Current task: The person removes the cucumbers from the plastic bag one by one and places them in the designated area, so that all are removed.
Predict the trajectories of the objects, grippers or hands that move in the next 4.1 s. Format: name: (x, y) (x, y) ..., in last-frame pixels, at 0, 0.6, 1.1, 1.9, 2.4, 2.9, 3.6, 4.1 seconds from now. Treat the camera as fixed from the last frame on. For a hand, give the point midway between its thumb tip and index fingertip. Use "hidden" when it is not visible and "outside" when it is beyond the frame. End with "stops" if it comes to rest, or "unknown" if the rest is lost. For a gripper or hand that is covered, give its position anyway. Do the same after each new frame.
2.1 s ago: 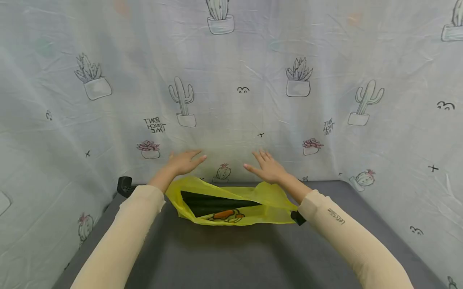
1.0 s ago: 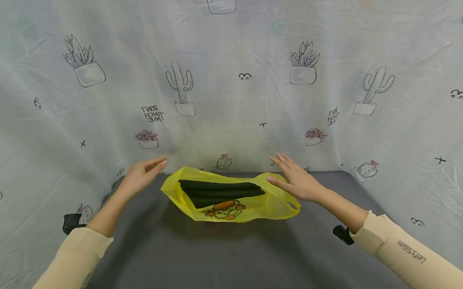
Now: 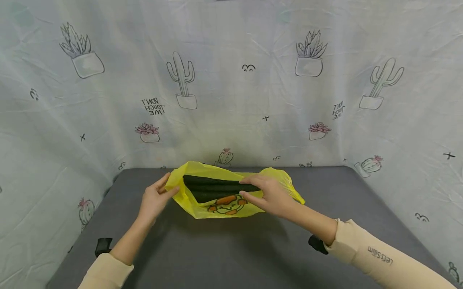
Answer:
right hand: (238, 191) (220, 196) (209, 190) (211, 184) (215, 180) (215, 180) (216, 180) (219, 182)

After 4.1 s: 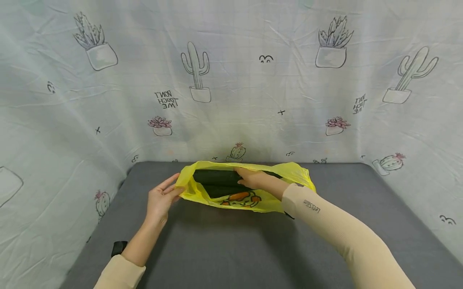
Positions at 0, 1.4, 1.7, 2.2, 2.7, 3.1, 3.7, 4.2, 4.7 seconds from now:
yellow plastic bag: (244, 189) (244, 188) (245, 188) (238, 197) (242, 198) (247, 194) stops
dark green cucumber: (235, 177) (227, 188) (219, 189) (202, 178) (233, 172) (295, 158) (363, 162) (366, 171) (348, 177)
right hand: (232, 178) (233, 187) (222, 190) (216, 179) (243, 171) (297, 160) (356, 166) (358, 174) (339, 180)

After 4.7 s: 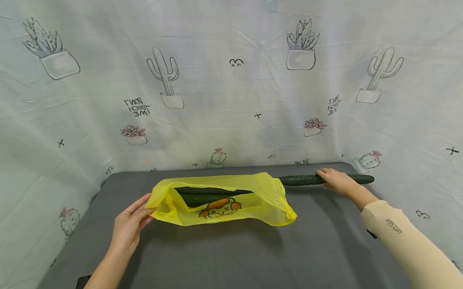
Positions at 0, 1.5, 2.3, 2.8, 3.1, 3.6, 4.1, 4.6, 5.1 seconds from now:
dark green cucumber: (324, 179) (313, 186) stops
right hand: (318, 182) (304, 185) (303, 173) (277, 181) (245, 200) (213, 217) (204, 204) (204, 184) (198, 198)

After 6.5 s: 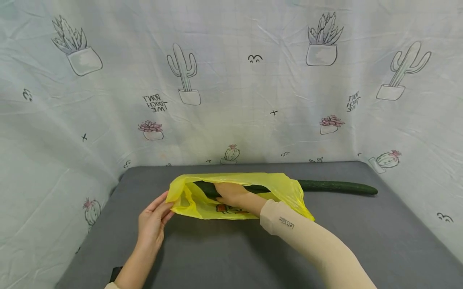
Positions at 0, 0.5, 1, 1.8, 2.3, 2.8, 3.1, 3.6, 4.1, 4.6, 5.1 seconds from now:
yellow plastic bag: (237, 197) (237, 196) (237, 195) (238, 190) (230, 204) (239, 200) stops
dark green cucumber: (227, 190) (230, 189) (231, 193) (226, 221) (295, 208) (358, 196) (393, 189) (375, 201) (362, 205) (345, 205) (340, 206)
right hand: (211, 192) (215, 191) (212, 198) (212, 226) unknown

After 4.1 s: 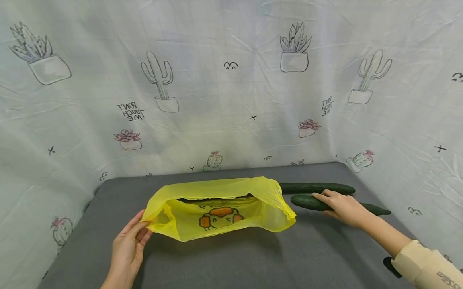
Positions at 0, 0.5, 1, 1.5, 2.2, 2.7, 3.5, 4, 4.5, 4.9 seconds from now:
dark green cucumber: (339, 206) (323, 206) (319, 207) stops
right hand: (317, 206) (303, 211) (301, 210) (299, 210) (294, 176) (260, 173) (201, 207) (203, 204) (200, 190) (199, 197)

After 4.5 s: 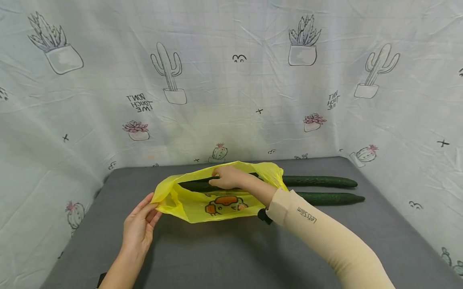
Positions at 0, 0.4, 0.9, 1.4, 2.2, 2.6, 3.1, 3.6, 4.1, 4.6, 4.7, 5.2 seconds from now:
dark green cucumber: (218, 184) (219, 186) (220, 184) (222, 187) (225, 184) (223, 186) (221, 189) (219, 191) (206, 194) (200, 208) (213, 203) (284, 180)
right hand: (207, 181) (206, 188) (209, 185) (211, 190) (221, 186) unknown

